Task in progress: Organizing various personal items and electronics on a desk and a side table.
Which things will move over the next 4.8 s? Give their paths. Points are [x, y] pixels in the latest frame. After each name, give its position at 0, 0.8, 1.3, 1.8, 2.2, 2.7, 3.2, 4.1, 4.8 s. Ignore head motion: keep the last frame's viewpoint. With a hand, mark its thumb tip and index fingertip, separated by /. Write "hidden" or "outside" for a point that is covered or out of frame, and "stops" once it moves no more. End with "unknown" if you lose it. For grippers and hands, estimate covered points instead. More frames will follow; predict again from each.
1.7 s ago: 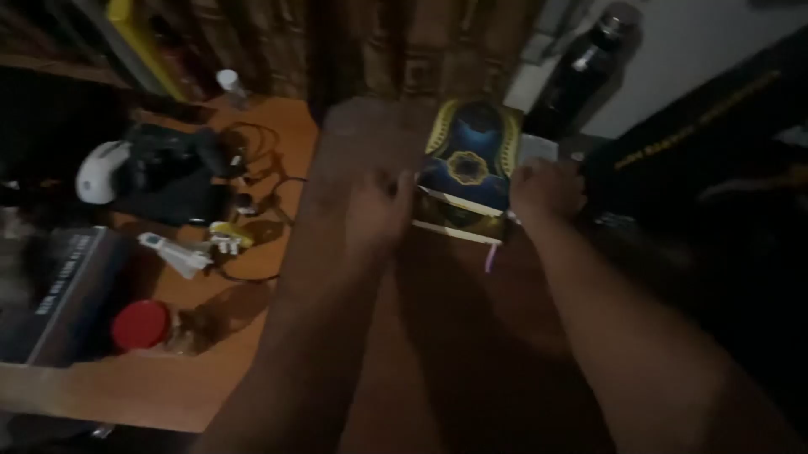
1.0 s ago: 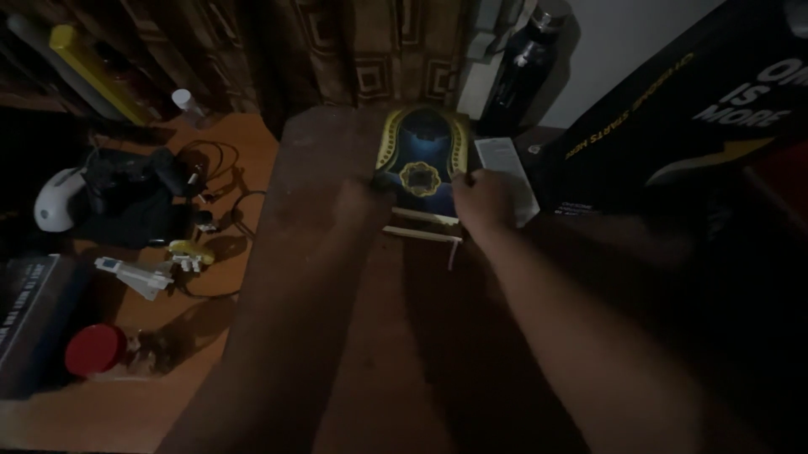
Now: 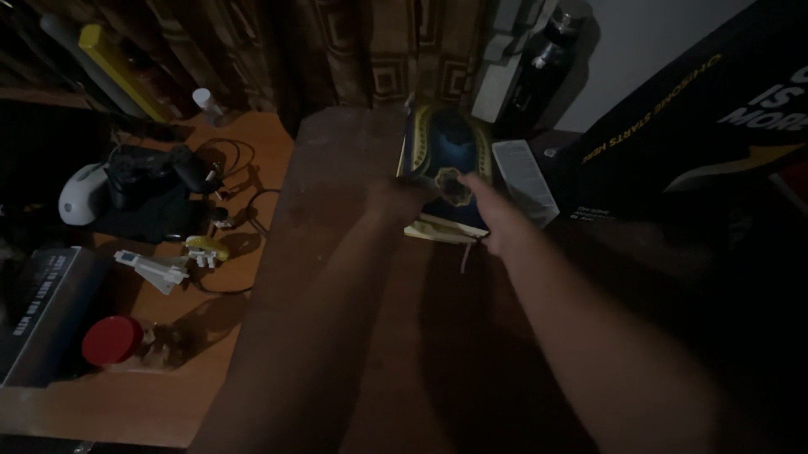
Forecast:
blue book with gold ornament: [448, 170] [436, 184] [413, 187] [418, 183] [425, 187] [426, 188] [428, 186] [444, 187] outside
left hand: [423, 201]/[427, 198] [407, 214]/[407, 216] [395, 234]/[396, 229] [391, 221]/[399, 223] [396, 219]/[395, 214] [398, 220]/[402, 215] [412, 213]/[386, 217] [397, 237]/[390, 227] outside
right hand: [461, 170]/[457, 191] [453, 203]/[455, 215] [434, 190]/[442, 195] [447, 197]/[444, 205] [454, 206]/[449, 213] [457, 223]/[478, 209] [455, 215]/[473, 216] [517, 244]/[496, 236] [100, 411]/[159, 326]

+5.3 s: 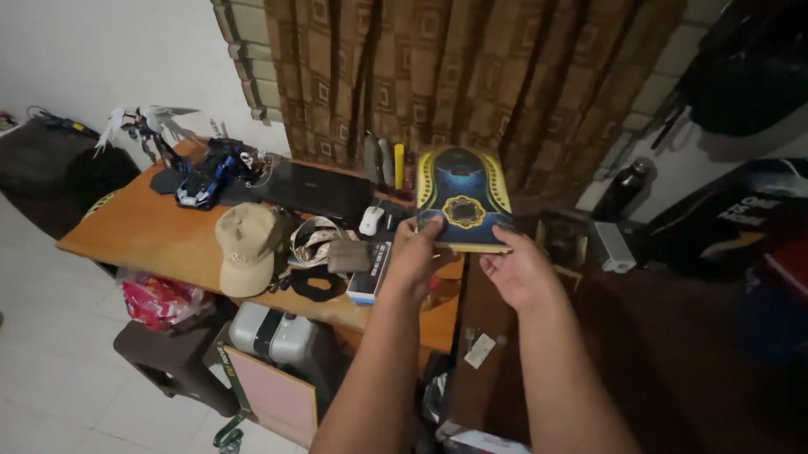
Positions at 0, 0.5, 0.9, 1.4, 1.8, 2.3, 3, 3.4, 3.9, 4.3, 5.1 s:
blue book with gold ornament: [462, 198] [401, 255] [342, 308] [147, 311] [57, 295] [49, 212] [21, 159] [38, 173] [58, 194] [88, 211] [126, 227]
left hand: [439, 216]/[435, 217] [381, 261]/[386, 262] [331, 297]/[340, 292] [209, 290]/[224, 287] [148, 282]/[170, 282] [129, 220]/[153, 223] [77, 187]/[92, 187] [77, 205]/[88, 205] [84, 226]/[96, 226] [90, 235]/[102, 231] [113, 257]/[123, 247]
right hand: [497, 227]/[494, 226] [451, 268]/[441, 265] [411, 303]/[403, 297] [295, 312]/[302, 301] [241, 304]/[247, 297] [218, 243]/[220, 241] [133, 209]/[143, 215] [126, 225]/[132, 225] [124, 248]/[131, 245] [154, 269]/[158, 269] [179, 282]/[184, 283]

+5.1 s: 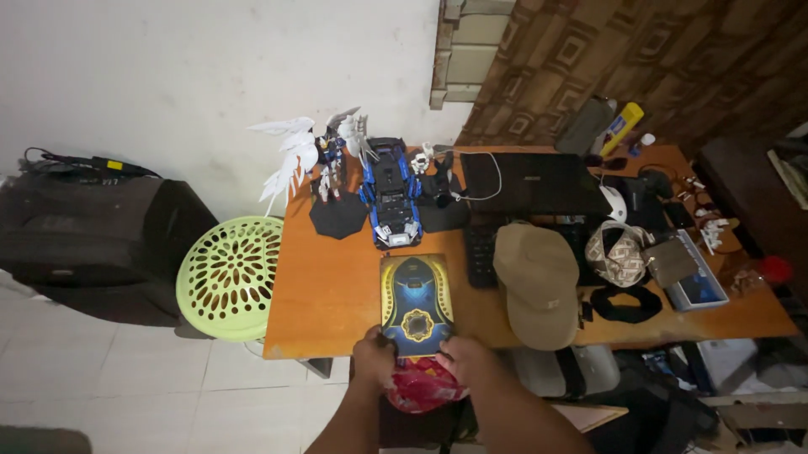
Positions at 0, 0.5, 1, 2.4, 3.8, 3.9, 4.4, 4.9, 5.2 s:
blue book with gold ornament: [415, 305] [421, 300] [423, 301] [518, 349] hidden hidden hidden hidden hidden
left hand: [389, 344]/[386, 326] [401, 334]/[393, 321] [412, 333]/[409, 322] [713, 294]/[704, 288] outside outside outside outside outside
right hand: [442, 340]/[441, 338] [445, 334]/[450, 326] [450, 330]/[450, 322] outside outside outside outside outside outside

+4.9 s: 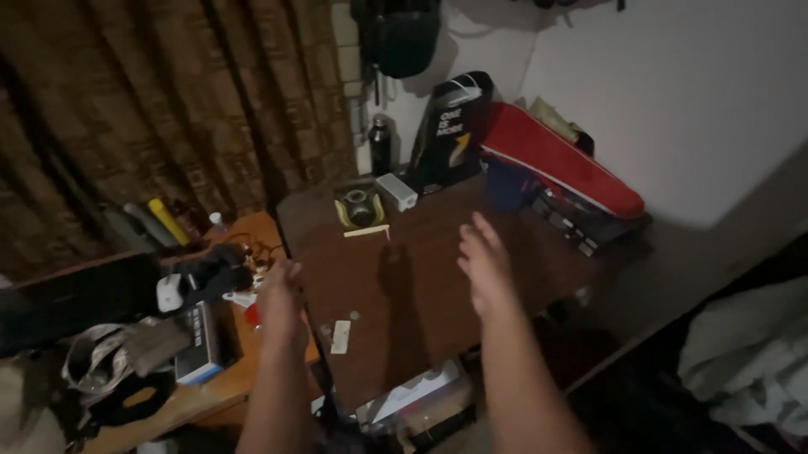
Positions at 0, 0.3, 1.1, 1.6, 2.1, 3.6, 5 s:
black book with gold ornament: [361, 208] [361, 208] [361, 208] [361, 208] [361, 208] [370, 197] [315, 209]
left hand: [280, 265]/[290, 259] [287, 257]/[291, 250] [293, 218]/[298, 214] [328, 199]/[322, 200] [341, 215]/[345, 219] [363, 219]/[364, 232] [284, 237]/[296, 247]
right hand: [467, 228]/[475, 216] [465, 229]/[472, 214] [418, 198]/[427, 189] [418, 185]/[422, 180] [414, 186]/[416, 186] [391, 200]/[390, 210] [356, 226]/[357, 230]

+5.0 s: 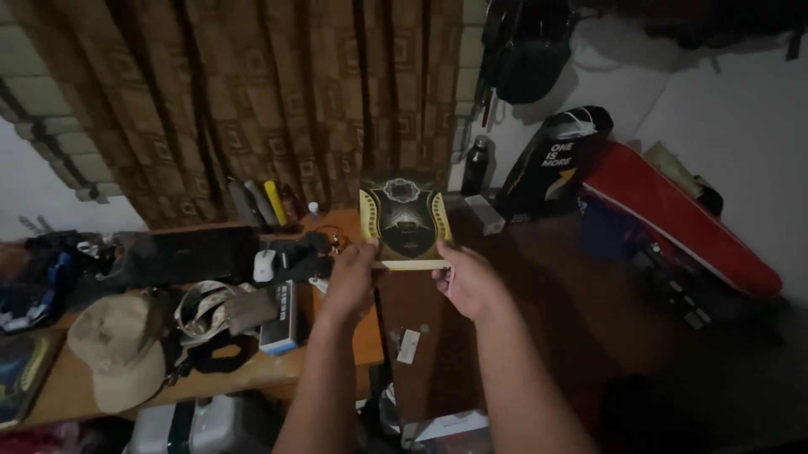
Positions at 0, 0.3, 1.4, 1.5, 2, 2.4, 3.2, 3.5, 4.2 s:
black book with gold ornament: [404, 218] [390, 247] [261, 360] [233, 364] [129, 397] [116, 392] [102, 382] [74, 367] outside
left hand: [373, 239]/[379, 251] [353, 275]/[368, 280] [185, 424]/[213, 434] [151, 432]/[175, 451] outside outside outside outside outside
right hand: [441, 243]/[440, 247] [431, 275]/[428, 279] [302, 409]/[305, 423] [274, 414]/[276, 429] outside [154, 447]/outside [144, 431]/[146, 428] [116, 414]/[123, 418] outside

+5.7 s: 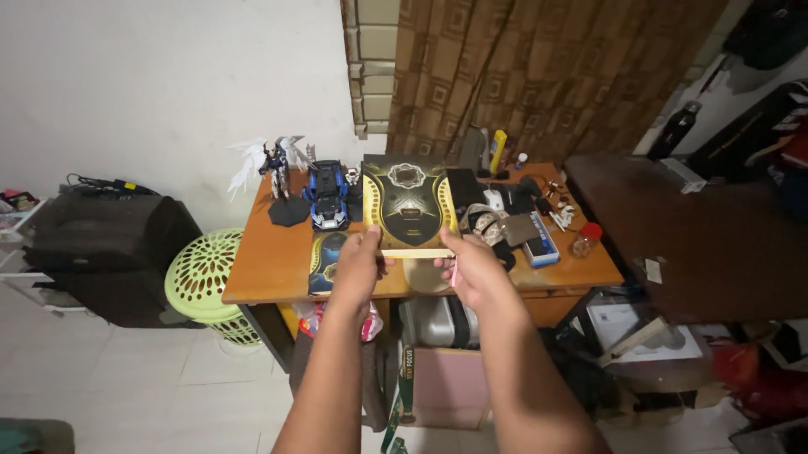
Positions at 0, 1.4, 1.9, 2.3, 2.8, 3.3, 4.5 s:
black book with gold ornament: [408, 204] [323, 195] [314, 221] [316, 236] [320, 247] [320, 251] [330, 244]
left hand: [374, 227]/[381, 245] [299, 226]/[306, 240] [290, 250]/[300, 255] [293, 263]/[303, 268] [296, 271]/[303, 267] [295, 272]/[301, 269] [330, 252]/[327, 256]
right hand: [444, 229]/[444, 238] [355, 225]/[356, 229] [342, 256]/[344, 254] [342, 269]/[344, 266] [345, 284]/[350, 279] [346, 288]/[349, 285] [377, 259]/[380, 251]

